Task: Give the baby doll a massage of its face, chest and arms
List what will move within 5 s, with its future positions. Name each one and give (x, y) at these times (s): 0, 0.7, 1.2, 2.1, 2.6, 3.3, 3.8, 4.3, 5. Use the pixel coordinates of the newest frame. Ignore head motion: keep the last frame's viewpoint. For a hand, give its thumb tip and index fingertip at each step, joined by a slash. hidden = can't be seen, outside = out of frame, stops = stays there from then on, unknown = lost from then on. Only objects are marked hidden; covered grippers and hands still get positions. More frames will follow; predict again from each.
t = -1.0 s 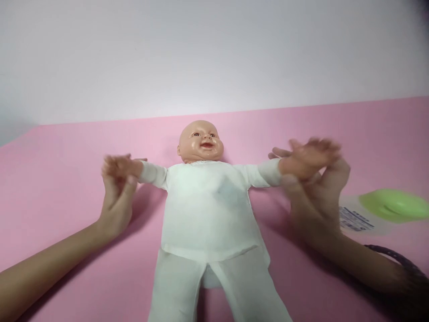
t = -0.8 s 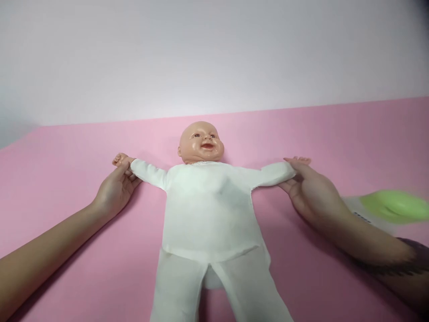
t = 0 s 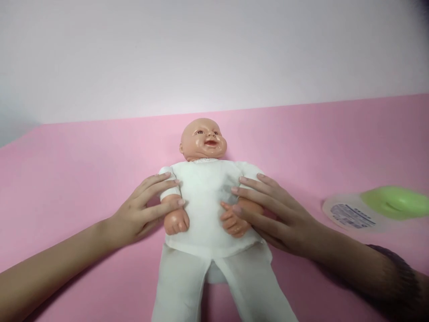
left hand: (169, 211)/(182, 204) (171, 212)/(183, 199) (148, 182)/(147, 158) (130, 163)/(127, 148) (142, 178)/(139, 156) (166, 206)/(181, 195) (167, 207)/(180, 195) (137, 170)/(131, 151) (129, 162)/(128, 151)
right hand: (246, 211)/(233, 205) (248, 213)/(232, 208) (264, 186)/(278, 156) (284, 158)/(298, 143) (251, 205)/(255, 185) (251, 209)/(238, 198) (251, 209)/(238, 198) (271, 186)/(283, 154) (282, 159)/(290, 141)

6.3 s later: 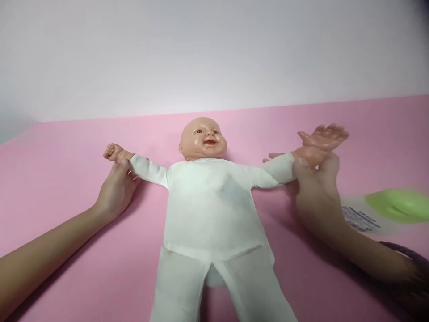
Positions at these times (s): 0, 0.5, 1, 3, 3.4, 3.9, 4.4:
left hand: (127, 155)/(137, 157) (129, 157)/(131, 153) (168, 216)/(181, 207) (154, 194)/(150, 174) (134, 155)/(137, 162) (165, 214)/(181, 200) (165, 212)/(172, 205)
right hand: (291, 154)/(300, 138) (296, 155)/(302, 144) (254, 215)/(246, 203) (263, 191)/(274, 181) (293, 154)/(288, 150) (252, 223)/(241, 218) (254, 219)/(251, 205)

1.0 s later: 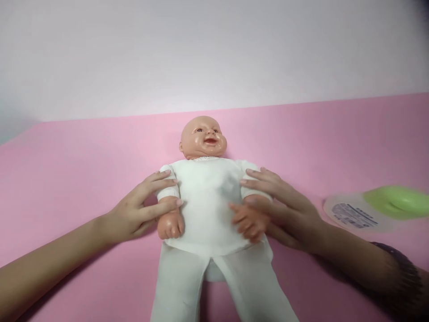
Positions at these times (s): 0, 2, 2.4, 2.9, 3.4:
left hand: (168, 214)/(181, 204) (154, 192)/(151, 172) (135, 154)/(137, 161) (165, 211)/(181, 198) (165, 210)/(172, 202)
right hand: (253, 212)/(245, 200) (261, 189)/(273, 178) (292, 152)/(287, 148) (251, 220)/(240, 215) (253, 216)/(249, 202)

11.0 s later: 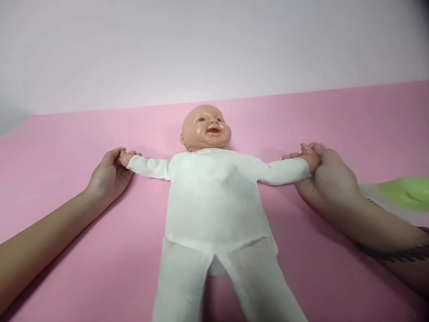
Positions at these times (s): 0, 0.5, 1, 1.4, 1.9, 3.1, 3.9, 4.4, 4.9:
left hand: (126, 152)/(124, 153) (126, 152)/(125, 153) (124, 154)/(123, 153) (124, 153)/(124, 153) (126, 151)/(124, 153) (126, 152)/(123, 153) (130, 148)/(126, 142) (156, 136)/(162, 131) unknown
right hand: (308, 153)/(314, 148) (305, 152)/(312, 147) (309, 154)/(315, 149) (307, 154)/(315, 148) (306, 152)/(314, 148) (308, 151)/(314, 146) (299, 142)/(298, 129) (256, 130)/(244, 134) (249, 137)/(244, 131)

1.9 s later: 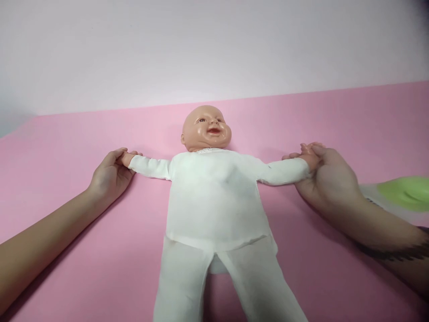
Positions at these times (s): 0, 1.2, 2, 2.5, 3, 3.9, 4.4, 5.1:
left hand: (128, 151)/(126, 152) (127, 152)/(124, 153) (132, 148)/(128, 143) (157, 137)/(163, 132) unknown
right hand: (306, 153)/(314, 148) (308, 151)/(314, 146) (298, 143)/(298, 130) (256, 131)/(244, 134) (250, 137)/(244, 131) (292, 222)/(293, 230) (290, 185)/(265, 167) (269, 126)/(244, 138)

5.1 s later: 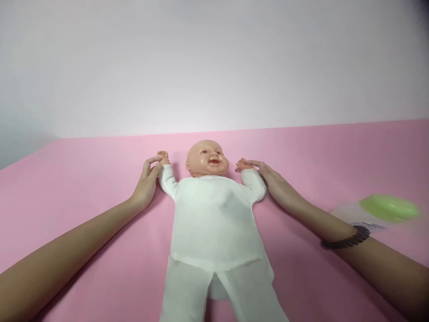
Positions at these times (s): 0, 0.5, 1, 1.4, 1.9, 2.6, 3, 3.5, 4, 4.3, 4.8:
left hand: (161, 163)/(161, 161) (165, 166)/(165, 160) (160, 215)/(169, 196) (160, 232)/(169, 233) (164, 175)/(171, 167) (170, 167)/(173, 167) (158, 175)/(164, 168) (162, 240)/(169, 230) (161, 170)/(168, 166) (165, 165)/(157, 157) (169, 167)/(175, 163)
right hand: (258, 159)/(240, 167) (258, 160)/(241, 161) (278, 183)/(258, 172) (301, 268)/(273, 252) (271, 165)/(256, 156) (251, 167)/(241, 166) (270, 172)/(251, 164) (293, 263)/(274, 247) (264, 167)/(248, 162) (252, 165)/(253, 162) (255, 162)/(241, 168)

